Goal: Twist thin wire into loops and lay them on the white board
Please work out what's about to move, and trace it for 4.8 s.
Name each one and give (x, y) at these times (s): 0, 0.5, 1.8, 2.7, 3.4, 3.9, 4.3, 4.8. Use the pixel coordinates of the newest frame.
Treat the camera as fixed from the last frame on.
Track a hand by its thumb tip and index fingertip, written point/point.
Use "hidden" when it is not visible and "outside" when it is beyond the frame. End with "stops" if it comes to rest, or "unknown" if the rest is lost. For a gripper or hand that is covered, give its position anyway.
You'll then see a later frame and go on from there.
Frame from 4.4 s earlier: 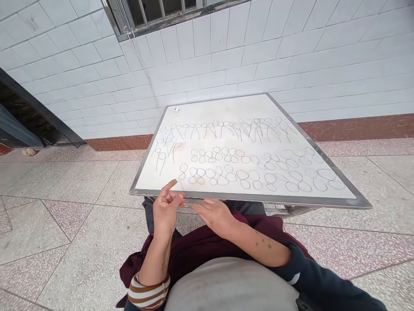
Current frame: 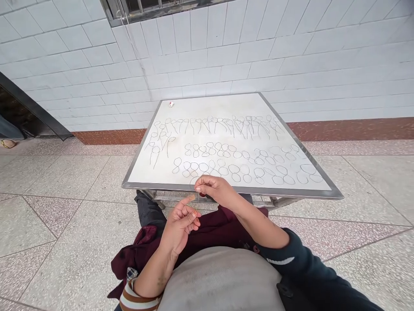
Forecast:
thin twisted wire loop: (198, 199) (211, 179) (201, 192) (192, 190) (176, 196) (179, 191) (180, 149) (177, 142)
left hand: (198, 211)/(194, 197) (196, 215)/(193, 204) (202, 191)/(194, 175) (191, 183)/(184, 173) (168, 180)/(158, 172) (172, 174)/(162, 166) (172, 195)/(171, 189) (169, 206)/(170, 201)
right hand: (197, 187)/(198, 190) (211, 171)/(212, 172) (199, 182)/(201, 184) (193, 187)/(194, 187) (181, 208)/(184, 211) (180, 198)/(182, 202) (180, 157)/(181, 160) (176, 146)/(175, 147)

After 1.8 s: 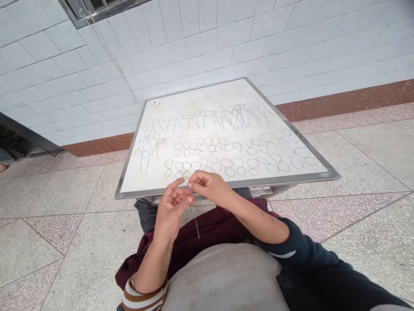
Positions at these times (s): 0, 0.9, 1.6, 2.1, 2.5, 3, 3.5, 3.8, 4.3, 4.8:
thin twisted wire loop: (192, 197) (183, 196) (168, 204) (171, 198) (169, 152) (167, 144) stops
thin figure-eight wire loop: (169, 168) (169, 168) (169, 168) (169, 168) (169, 168) (169, 168) (169, 168) (169, 168) (168, 172) (164, 178)
left hand: (192, 196)/(184, 180) (180, 189)/(173, 179) (157, 189)/(147, 181) (160, 182)/(151, 174) (165, 202)/(165, 196) (165, 213)/(166, 207) (171, 212)/(171, 207) (176, 213)/(176, 208) (175, 216)/(175, 210) (168, 218)/(167, 212)
right hand: (188, 186)/(191, 189) (183, 193)/(185, 193) (175, 216)/(178, 218) (171, 206)/(176, 208) (168, 161)/(170, 164) (165, 149)/(165, 150) (176, 160)/(172, 161) (173, 170)/(170, 171) (175, 171)/(169, 173) (169, 179)/(167, 180)

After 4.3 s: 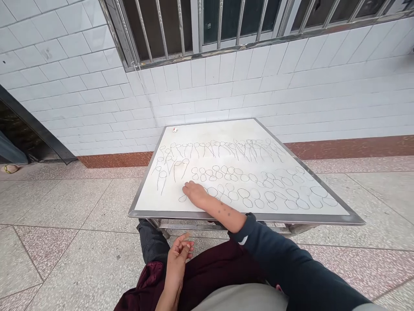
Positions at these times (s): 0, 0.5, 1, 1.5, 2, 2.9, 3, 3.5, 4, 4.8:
thin figure-eight wire loop: (184, 194) (180, 199) (178, 198) (185, 196) (181, 193) (193, 210) (192, 214) (190, 218) (192, 215) (184, 217)
left hand: (191, 242)/(189, 236) (183, 244)/(180, 237) (171, 235)/(167, 227) (181, 204)/(175, 190) (181, 202)/(176, 189) (191, 217)/(185, 205) (192, 218)/(185, 204) (190, 220)/(179, 206) (195, 219)/(182, 204) (184, 215)/(171, 200)
right hand: (192, 193)/(185, 195) (185, 201)/(182, 202) (181, 200)/(180, 203) (198, 197)/(194, 198) (201, 203)/(197, 205) (201, 216)/(197, 219) (200, 219)/(195, 222) (197, 221)/(193, 228) (197, 220)/(196, 220) (203, 224)/(203, 221)

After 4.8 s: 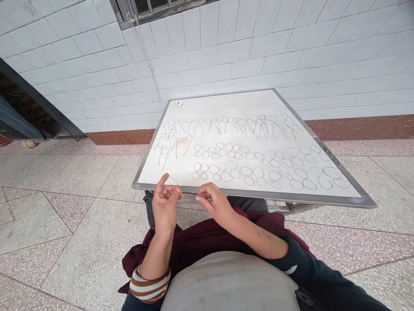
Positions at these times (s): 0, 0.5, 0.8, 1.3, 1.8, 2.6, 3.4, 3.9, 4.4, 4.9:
thin figure-eight wire loop: (180, 190) (182, 189) (184, 192) (191, 194) (193, 197) (198, 204) (198, 202) (197, 207) (194, 171) (194, 170)
left hand: (179, 188)/(168, 174) (182, 187)/(170, 173) (182, 189)/(173, 177) (190, 191)/(179, 177) (194, 194)/(183, 181) (197, 205)/(192, 190) (192, 204)/(189, 195) (190, 203)/(189, 185) (187, 174)/(181, 150) (194, 177)/(188, 161)
right hand: (198, 197)/(199, 194) (194, 200)/(188, 199) (206, 202)/(193, 198) (196, 201)/(194, 197) (207, 204)/(193, 199) (211, 205)/(199, 206) (221, 203)/(208, 202) (213, 213)/(206, 210) (198, 184)/(198, 185) (194, 174)/(196, 176)

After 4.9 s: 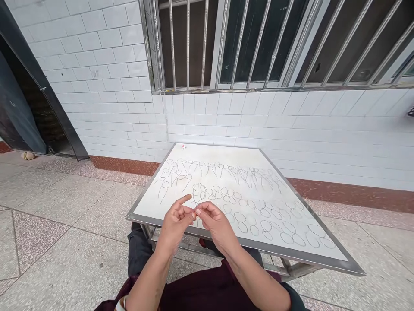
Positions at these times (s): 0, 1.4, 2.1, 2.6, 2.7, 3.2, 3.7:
thin figure-eight wire loop: (196, 206) (203, 234) (198, 228) (201, 222) (202, 218) (199, 184) hidden
left hand: (196, 212)/(192, 197) (206, 240)/(200, 216) (203, 234)/(194, 211) (198, 237)/(192, 217) (197, 235)/(191, 217) (183, 241)/(180, 228) (174, 248)/(172, 241)
right hand: (196, 209)/(197, 212) (206, 227)/(200, 220) (200, 226)/(199, 226) (206, 211)/(207, 211) (206, 207)/(207, 207) (199, 180)/(199, 181) unknown

